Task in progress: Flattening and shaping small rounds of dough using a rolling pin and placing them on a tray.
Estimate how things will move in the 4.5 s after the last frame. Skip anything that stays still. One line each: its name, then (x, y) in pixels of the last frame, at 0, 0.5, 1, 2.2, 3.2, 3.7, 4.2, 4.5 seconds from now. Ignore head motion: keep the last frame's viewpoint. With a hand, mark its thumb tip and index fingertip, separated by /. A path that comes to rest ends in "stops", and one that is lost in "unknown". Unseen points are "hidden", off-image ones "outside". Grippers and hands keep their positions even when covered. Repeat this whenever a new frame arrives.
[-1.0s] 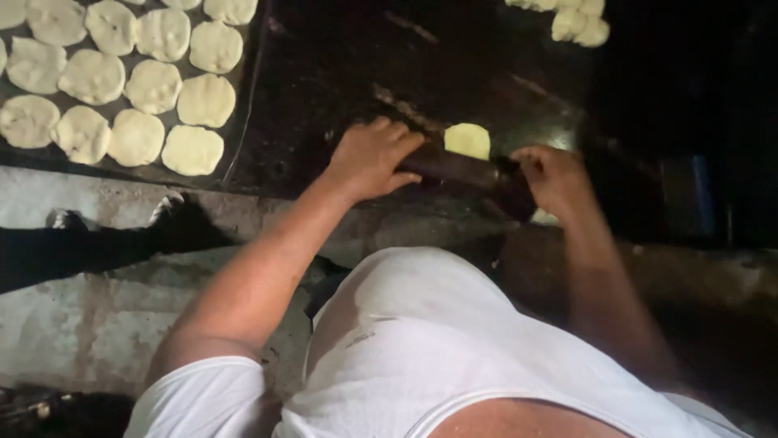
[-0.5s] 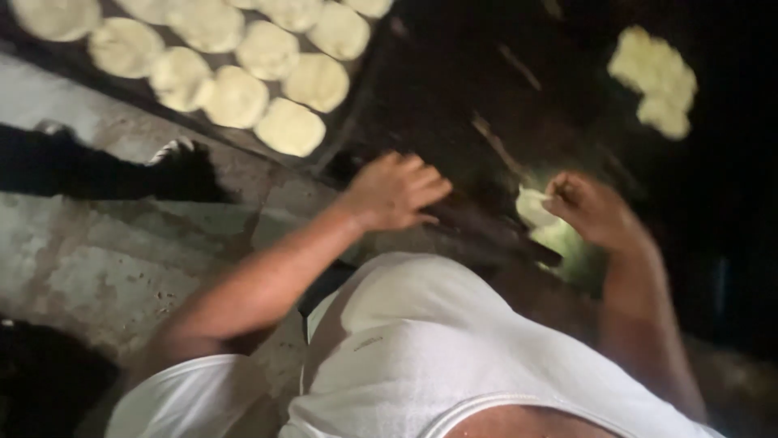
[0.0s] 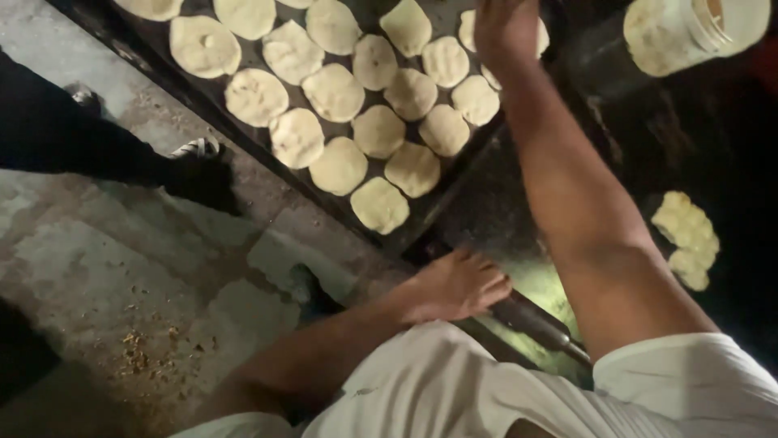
dark wooden rolling pin: (511, 309) (520, 306) (532, 295) (590, 303) (521, 300) (505, 307) (537, 308) (540, 282)
pale dough round: hidden hidden (688, 236) (584, 333) (551, 208) outside hidden hidden
left hand: (487, 304)/(507, 283) (491, 303)/(501, 291) (511, 299)/(530, 265) (574, 297)/(577, 263) (498, 303)/(522, 279) (482, 302)/(505, 282) (501, 304)/(529, 279) (506, 291)/(531, 260)
right hand: (486, 8)/(482, 0) (558, 116)/(549, 99) (689, 249)/(688, 239) (660, 337)/(659, 329) (585, 209)/(587, 196) (484, 19)/outside (657, 201)/(667, 181) (698, 233)/(711, 211)

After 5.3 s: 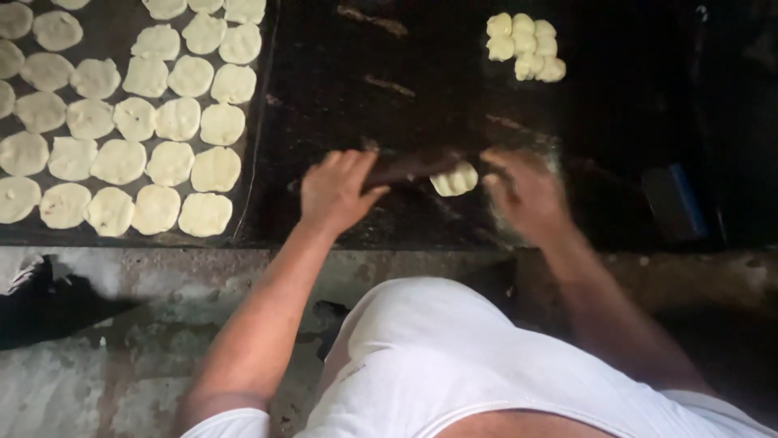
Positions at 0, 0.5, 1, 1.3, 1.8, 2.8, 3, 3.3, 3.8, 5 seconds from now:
dark wooden rolling pin: (395, 169) (428, 176) (378, 199) (366, 195) (346, 205) (368, 147) (381, 143) (411, 139) (452, 174) (372, 227)
pale dough round: (453, 179) (453, 179) (456, 155) (220, 84) outside stops
pale dough round: hidden hidden hidden hidden hidden (491, 138) (483, 161) (477, 168) (477, 166) (96, 14)
left hand: (380, 183)/(366, 146) (408, 187)/(405, 144) (358, 217)/(358, 178) (346, 215)/(344, 179) (331, 217)/(334, 190) (366, 176)/(340, 145) (371, 171)/(346, 143) (395, 159)/(378, 129) (432, 178)/(426, 138) (356, 238)/(356, 213)
right hand: (482, 181)/(482, 155) (521, 156)/(517, 150) (459, 142)/(463, 130) (195, 58)/(192, 47) (117, 52)/(99, 49) (498, 153)/(488, 117) (472, 185)/(484, 140) (479, 196)/(478, 167) (544, 160)/(540, 154) (149, 24)/(124, 21)

